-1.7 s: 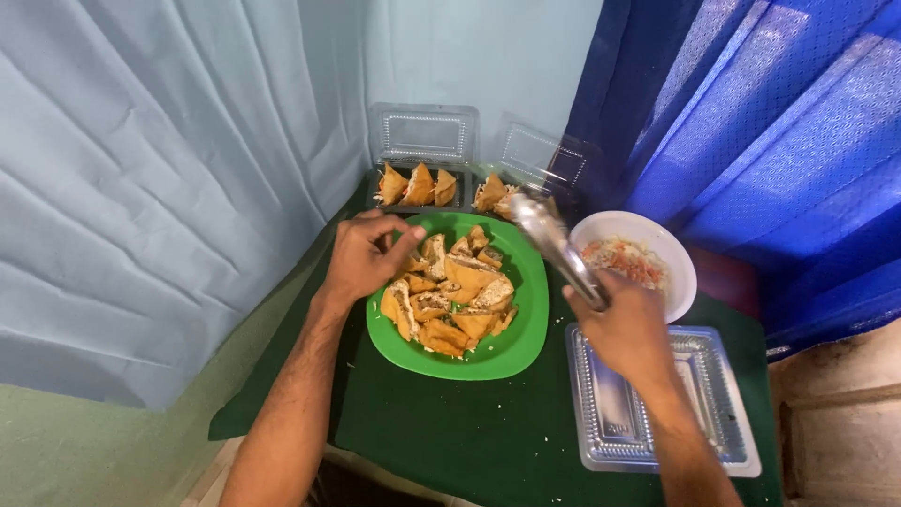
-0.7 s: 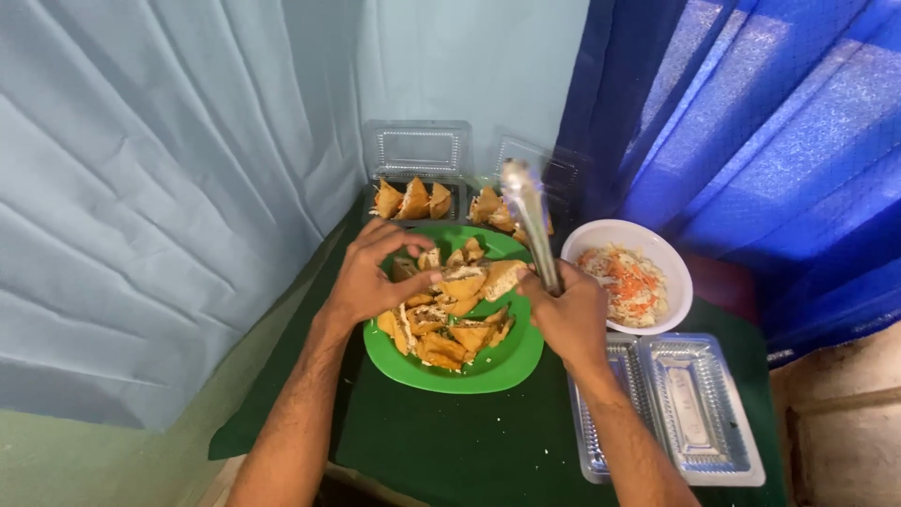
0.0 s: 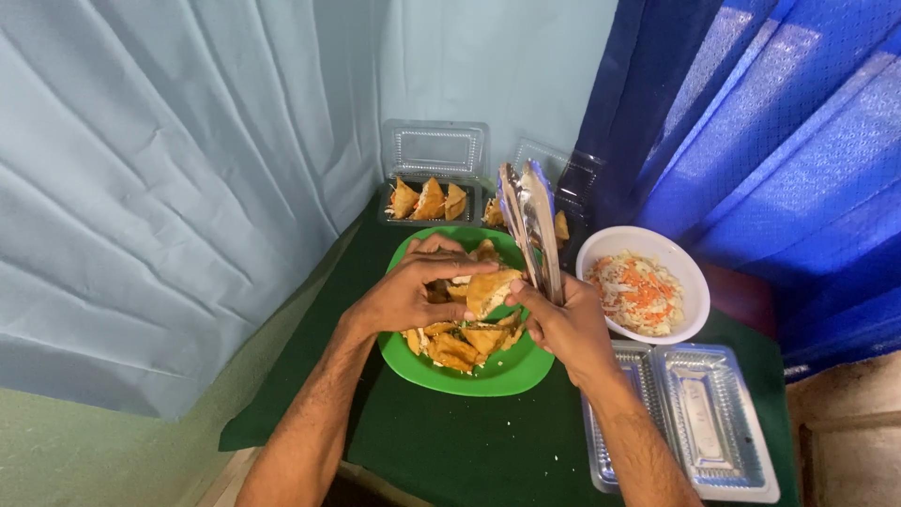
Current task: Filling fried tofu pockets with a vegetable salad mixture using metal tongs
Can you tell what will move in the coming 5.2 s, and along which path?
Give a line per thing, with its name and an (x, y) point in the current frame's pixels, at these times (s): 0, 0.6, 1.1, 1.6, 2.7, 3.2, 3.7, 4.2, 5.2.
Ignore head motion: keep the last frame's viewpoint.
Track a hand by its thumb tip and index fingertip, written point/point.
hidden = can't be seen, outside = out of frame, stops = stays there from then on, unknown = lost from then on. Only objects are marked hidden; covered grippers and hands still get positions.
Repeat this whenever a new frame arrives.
metal tongs: (532, 232) (568, 244) (562, 270) (520, 285) (533, 281) (524, 282) (521, 279) (524, 279) (533, 255)
fried tofu pocket: (491, 292) (428, 237) (435, 245) (452, 263) (438, 247) (455, 263) (457, 258) (461, 261) (467, 246)
left hand: (476, 314)/(491, 262) (433, 263)/(425, 216) (430, 269)/(427, 231) (448, 291)/(455, 241) (443, 271)/(446, 233) (445, 280)/(455, 245) (450, 282)/(458, 242) (452, 280)/(464, 234) (463, 268)/(462, 225)
right hand: (511, 274)/(505, 294) (561, 297)/(583, 255) (600, 299)/(602, 261) (579, 312)/(563, 281) (567, 311)/(580, 272) (571, 309)/(570, 283) (560, 310)/(566, 280) (569, 303)/(567, 283) (565, 273)/(569, 249)

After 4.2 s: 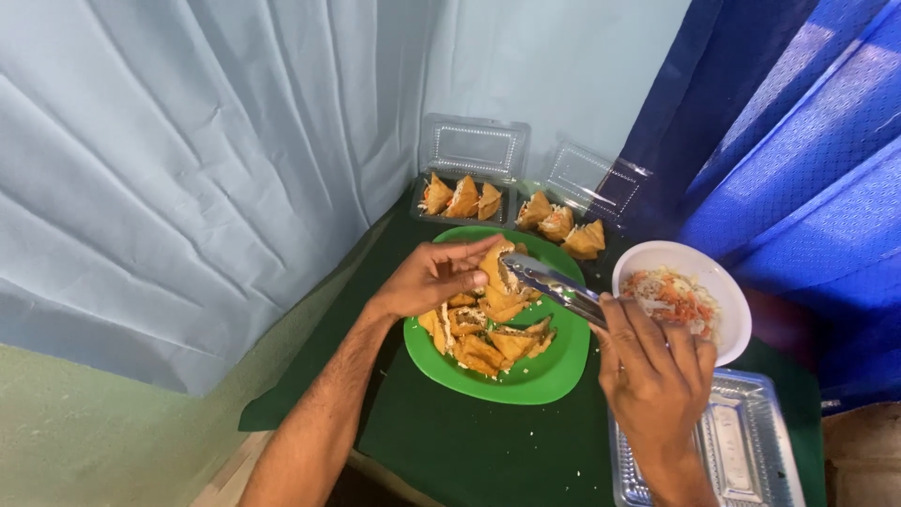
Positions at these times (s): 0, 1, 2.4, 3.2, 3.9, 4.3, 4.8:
metal tongs: (560, 289) (572, 265) (580, 238) stops
fried tofu pocket: (497, 265) (501, 249) (512, 226) stops
left hand: (485, 283)/(501, 237) (496, 272)/(497, 228) (510, 242)/(505, 207) (512, 234)/(509, 203) (502, 232)/(492, 192) (501, 228)/(499, 196) (507, 242)/(509, 190)
right hand: (605, 318)/(607, 297) (604, 287)/(611, 262) (629, 258)/(622, 240) (621, 258)/(622, 239) (622, 260)/(622, 235) (621, 259)/(619, 236) (616, 261)/(614, 236)

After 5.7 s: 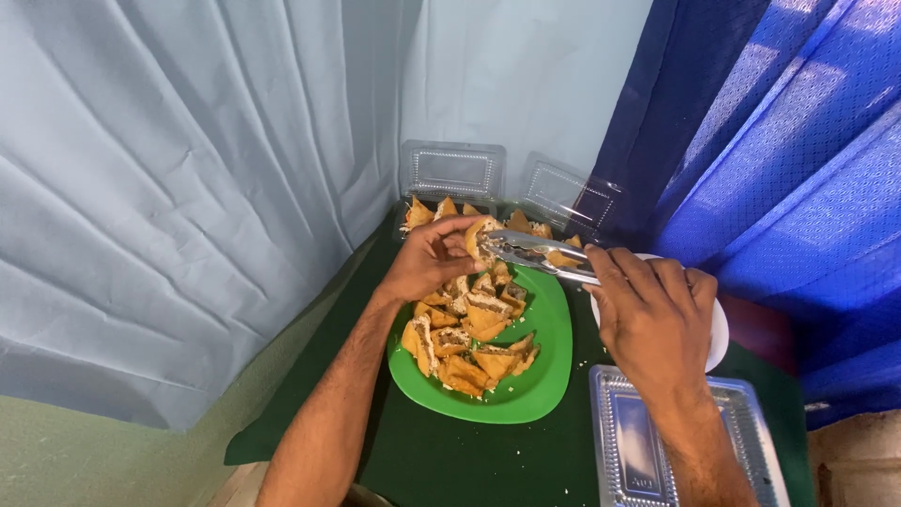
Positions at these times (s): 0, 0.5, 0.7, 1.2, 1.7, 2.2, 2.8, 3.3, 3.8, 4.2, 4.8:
metal tongs: (549, 255) (546, 257) (557, 254) (555, 258) (558, 254) (557, 259) (628, 239) (715, 317) (681, 304) (713, 322) (684, 298)
right hand: (596, 278)/(594, 254) (592, 280)/(589, 254) (606, 279)/(601, 252) (599, 276)/(598, 254) (610, 288)/(609, 251) (606, 284)/(602, 256) (642, 281)/(664, 234) (759, 357)/(750, 301) (728, 333)/(707, 296) (744, 362)/(756, 321) (723, 326)/(707, 287)

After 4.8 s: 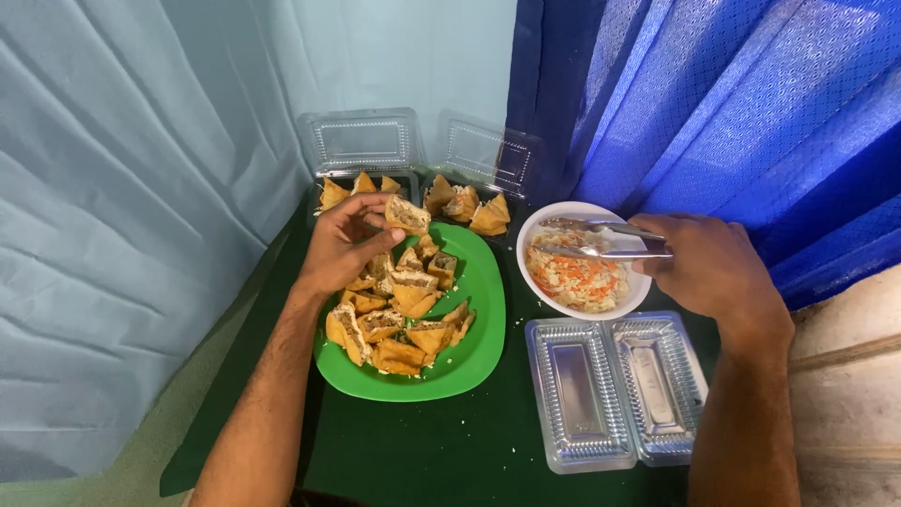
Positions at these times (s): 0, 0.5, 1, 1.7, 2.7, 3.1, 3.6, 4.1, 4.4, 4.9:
metal tongs: (605, 239) (624, 250) (620, 243) (613, 246) (619, 244) (620, 243) (554, 237) (512, 248) (505, 246) (504, 246)
fried tofu pocket: (407, 215) (410, 218) (410, 219) (409, 219) (418, 228) (417, 226) (427, 233) stops
left hand: (402, 237)/(395, 199) (404, 239)/(400, 202) (404, 239)/(400, 201) (402, 239)/(399, 201) (410, 244)/(409, 207) (408, 243)/(404, 205) (416, 254)/(418, 217) stops
right hand: (642, 261)/(626, 225) (670, 276)/(647, 235) (660, 270)/(647, 228) (657, 267)/(639, 244) (657, 264)/(644, 229) (656, 261)/(642, 228) (584, 268)/(581, 222) (542, 272)/(535, 230) stops

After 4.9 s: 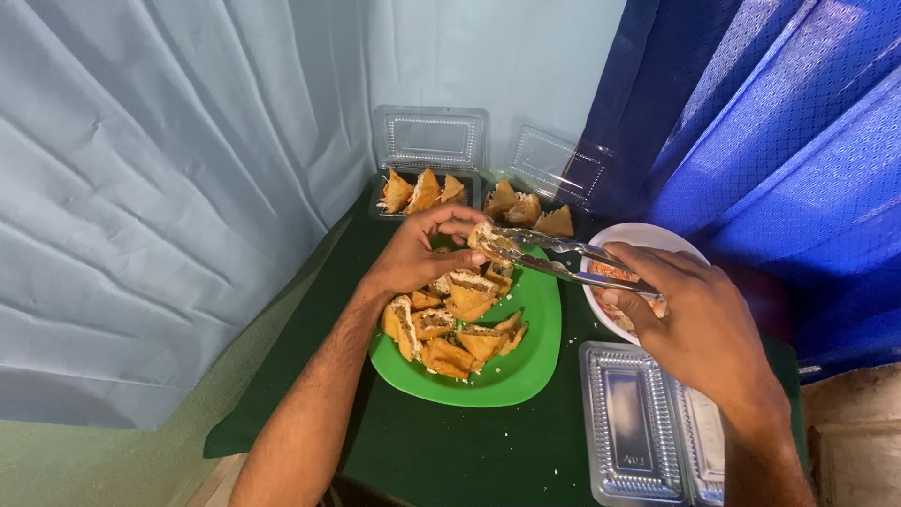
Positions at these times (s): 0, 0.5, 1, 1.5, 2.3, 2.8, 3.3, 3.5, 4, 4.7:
right hand: (610, 293)/(609, 246) (632, 294)/(629, 248) (624, 298)/(613, 254) (632, 301)/(620, 254) (625, 297)/(603, 253) (619, 296)/(608, 248) (630, 296)/(612, 257) (623, 297)/(609, 261) (636, 294)/(616, 254) (628, 290)/(616, 252)

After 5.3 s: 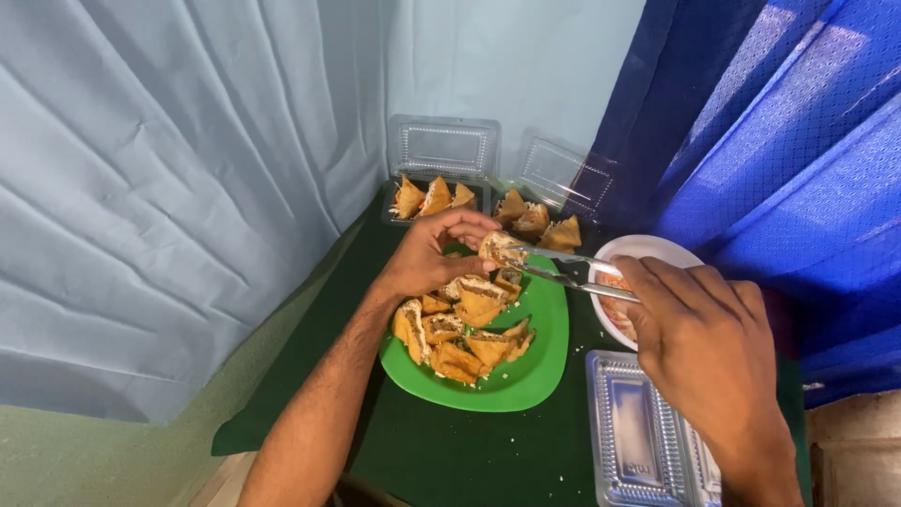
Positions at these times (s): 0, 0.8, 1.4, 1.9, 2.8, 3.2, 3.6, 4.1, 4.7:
left hand: (493, 270)/(497, 228) (494, 272)/(498, 230) (492, 266)/(495, 228) (493, 268)/(496, 228) (493, 267)/(495, 227) (494, 267)/(496, 226) (492, 261)/(493, 222) (492, 262)/(493, 222) (489, 250)/(491, 215)
right hand: (634, 303)/(620, 264) (632, 306)/(605, 266) (651, 313)/(633, 272) (628, 295)/(611, 262) (634, 303)/(616, 261) (616, 303)/(602, 266) (643, 298)/(631, 261) (634, 297)/(617, 257) (621, 292)/(610, 260)

